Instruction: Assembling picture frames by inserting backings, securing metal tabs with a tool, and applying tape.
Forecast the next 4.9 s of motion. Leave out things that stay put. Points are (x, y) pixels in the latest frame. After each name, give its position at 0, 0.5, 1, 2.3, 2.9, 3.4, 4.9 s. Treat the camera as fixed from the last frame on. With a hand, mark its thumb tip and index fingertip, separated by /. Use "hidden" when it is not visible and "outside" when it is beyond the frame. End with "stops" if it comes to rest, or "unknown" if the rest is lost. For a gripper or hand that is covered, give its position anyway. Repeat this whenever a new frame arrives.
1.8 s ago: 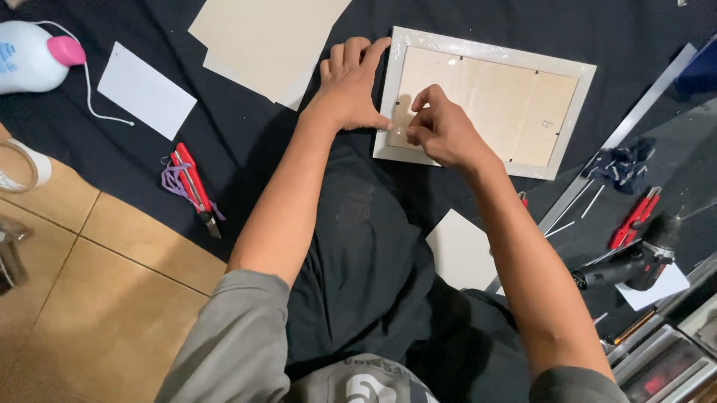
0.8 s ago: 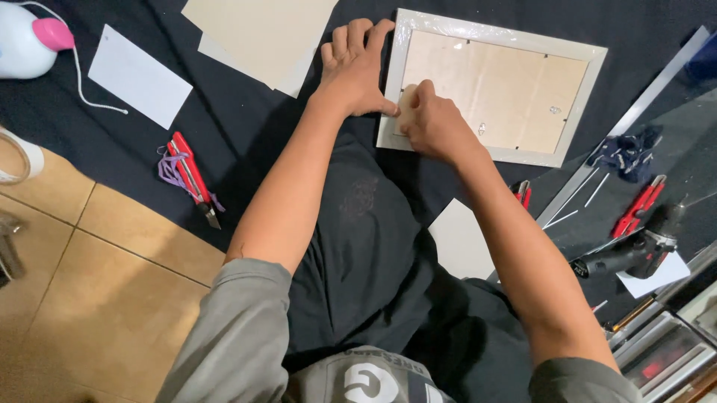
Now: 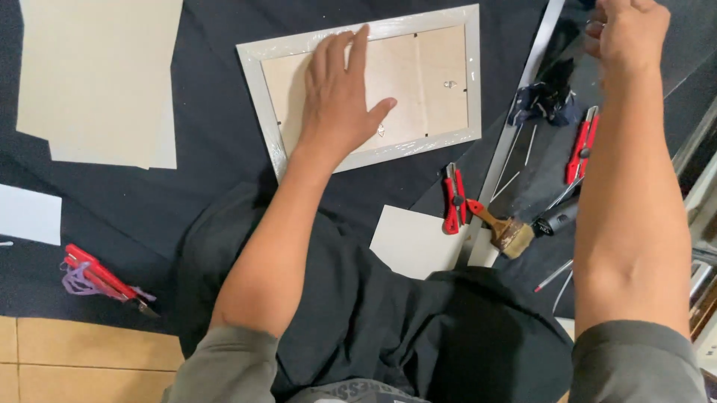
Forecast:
white picture frame with pale backing: (367, 92) (371, 80) (370, 84) (365, 88) (364, 87) (372, 107) (372, 71)
left hand: (387, 99)/(363, 30) (373, 150)/(352, 49) (371, 148)/(354, 50) (350, 137)/(347, 46) (342, 133)/(344, 44) (401, 197)/(394, 206) (319, 135)/(304, 80)
right hand: outside/(606, 3) outside unknown

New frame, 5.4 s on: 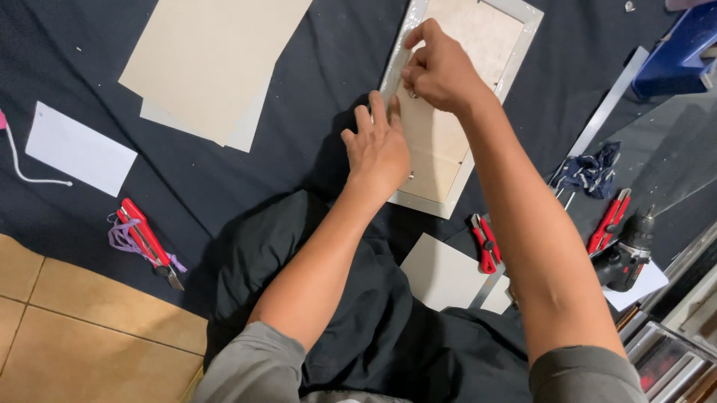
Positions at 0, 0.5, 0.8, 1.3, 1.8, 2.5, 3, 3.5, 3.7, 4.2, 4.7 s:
white picture frame with pale backing: (455, 98) (454, 99) (456, 100) (443, 112) (443, 112) (451, 92) (436, 94) (435, 102) (434, 100) (430, 101) (426, 105)
left hand: (392, 148)/(385, 99) (390, 148)/(380, 99) (410, 135)/(386, 94) (381, 104)/(351, 71) (380, 103)/(351, 70) (359, 178)/(340, 129) (365, 166)/(340, 125) (375, 162)/(344, 125) (379, 166)/(342, 126) (377, 170)/(345, 125) (372, 162)/(347, 125)
right hand: (414, 74)/(410, 49) (403, 77)/(434, 44) (539, 59)/(557, 57) (682, 84)/(666, 85) (670, 99)/(667, 95) (519, 127)/(512, 120) (433, 173)/(411, 128) (417, 177)/(396, 151) (422, 179)/(421, 134) (421, 178)/(403, 153) (407, 184)/(391, 160)

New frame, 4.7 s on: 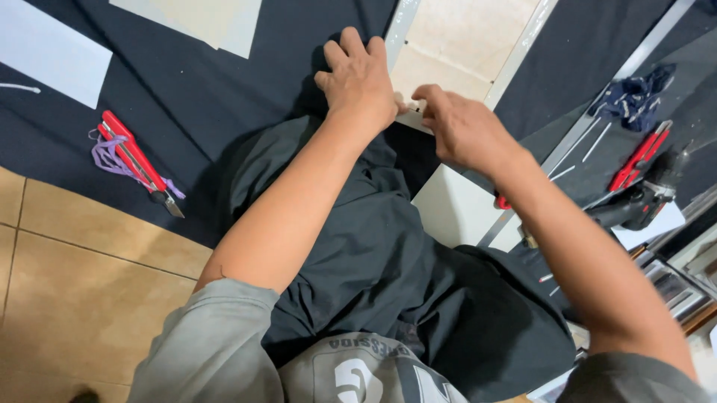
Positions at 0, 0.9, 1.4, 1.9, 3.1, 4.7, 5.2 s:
white picture frame with pale backing: (465, 31) (481, 25) (485, 26) (486, 23) outside outside outside
left hand: (397, 101)/(371, 54) (393, 94)/(380, 56) (393, 91)/(382, 56) (424, 90)/(378, 46) outside outside outside
right hand: (436, 125)/(420, 96) (435, 119)/(411, 99) (415, 104)/(414, 91) (487, 59)/(509, 25) outside outside unknown

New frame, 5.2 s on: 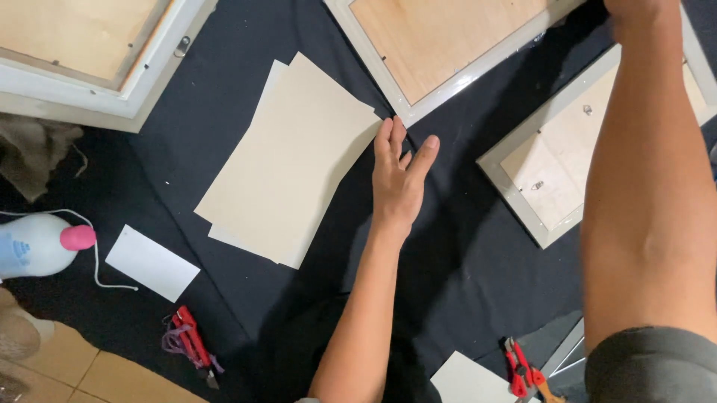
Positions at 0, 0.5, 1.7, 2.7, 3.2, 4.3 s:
white picture frame with orange-brown plywood backing: (508, 49) (551, 85) (436, 267) (449, 264) (487, 288) (471, 265)
left hand: (434, 134)/(390, 121) (433, 151)/(397, 131) (405, 252)/(347, 256) (414, 249)/(363, 275) (512, 270)/(482, 236) (468, 313)/(491, 298)

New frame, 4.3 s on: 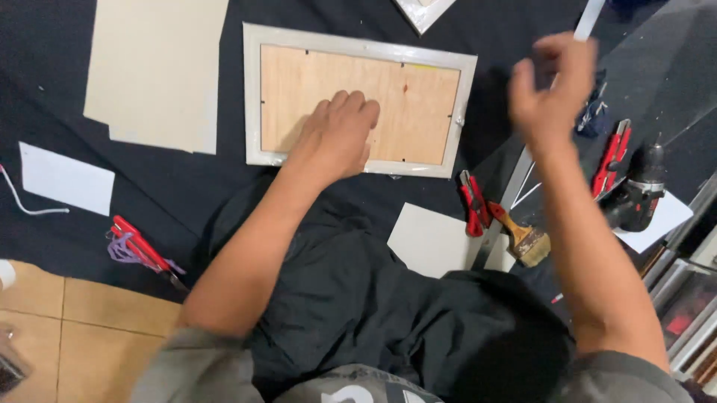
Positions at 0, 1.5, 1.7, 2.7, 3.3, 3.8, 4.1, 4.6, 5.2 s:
left hand: (357, 147)/(366, 121) (401, 201)/(369, 151) (403, 200)/(375, 147) (391, 199)/(384, 167) (402, 206)/(380, 159) (400, 207)/(380, 158) (401, 208)/(384, 162) (404, 206)/(382, 158) (407, 207)/(385, 158)
right hand: (527, 67)/(542, 48) (398, 148)/(408, 123) (391, 148)/(408, 125) (382, 151)/(408, 106) (383, 148)/(406, 105) (396, 165)/(391, 150) (394, 159)/(391, 140) (395, 156)/(397, 116) (417, 140)/(406, 134)

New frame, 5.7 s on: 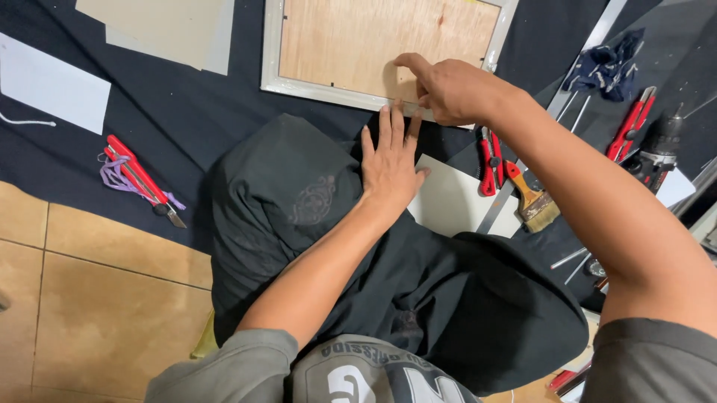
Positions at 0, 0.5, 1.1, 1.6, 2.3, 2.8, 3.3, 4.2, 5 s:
left hand: (425, 167)/(412, 111) (424, 169)/(411, 115) (427, 172)/(417, 115) (426, 170)/(418, 115) (423, 181)/(416, 131) (431, 188)/(418, 141) (434, 187)/(422, 129) (430, 182)/(423, 116) (437, 173)/(413, 112)
right hand: (429, 108)/(402, 62) (422, 114)/(400, 80) (420, 113)/(411, 70) (437, 101)/(432, 49) outside unknown

